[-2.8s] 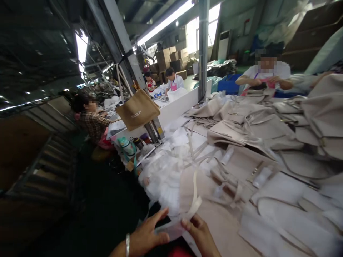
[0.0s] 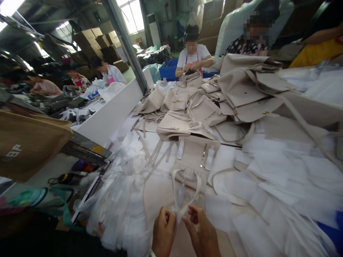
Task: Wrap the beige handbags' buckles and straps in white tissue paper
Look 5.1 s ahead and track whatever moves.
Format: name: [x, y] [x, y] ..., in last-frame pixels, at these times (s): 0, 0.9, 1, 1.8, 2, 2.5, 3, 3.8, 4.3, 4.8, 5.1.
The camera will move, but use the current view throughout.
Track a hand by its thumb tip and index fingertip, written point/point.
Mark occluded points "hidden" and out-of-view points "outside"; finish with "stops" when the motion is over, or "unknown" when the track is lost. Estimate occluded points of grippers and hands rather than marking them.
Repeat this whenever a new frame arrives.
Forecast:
beige handbag with loop handle: [185, 200] [184, 195] [185, 195] [185, 191] [184, 191] [186, 190] [186, 184] [189, 168] [189, 171] [190, 174] [184, 182]
white tissue paper strip: [178, 216] [175, 214] [176, 212] [177, 211] [177, 207] [177, 194] [186, 182] hidden hidden [187, 182] [173, 180]
left hand: [173, 212]/[173, 220] [169, 209]/[167, 216] [169, 208]/[168, 215] [174, 204]/[177, 205] [180, 207]/[183, 206] [179, 198]/[179, 204] [191, 181]/[192, 184] unknown
right hand: [187, 217]/[190, 207] [187, 213]/[184, 215] [189, 207]/[187, 208] [185, 206]/[184, 208] [184, 206]/[183, 209] [192, 187]/[190, 188] [193, 189]/[188, 181] [196, 183]/[195, 180] unknown

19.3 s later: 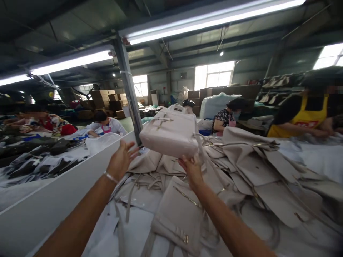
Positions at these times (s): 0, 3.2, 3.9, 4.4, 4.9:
left hand: [126, 143]/[138, 144] [248, 221]/[217, 173] unknown
right hand: [183, 157]/[185, 152] outside unknown

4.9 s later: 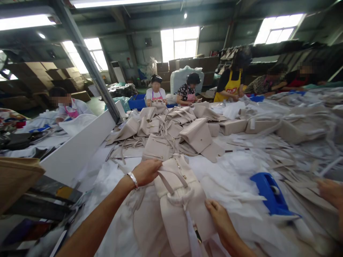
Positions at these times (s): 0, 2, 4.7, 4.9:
beige handbag with gold buckles: [182, 203] [176, 182] [187, 204] [188, 199]
right hand: [205, 200]/[203, 205] [195, 184]/[193, 176] [256, 209]/[246, 203] [250, 196]/[243, 189]

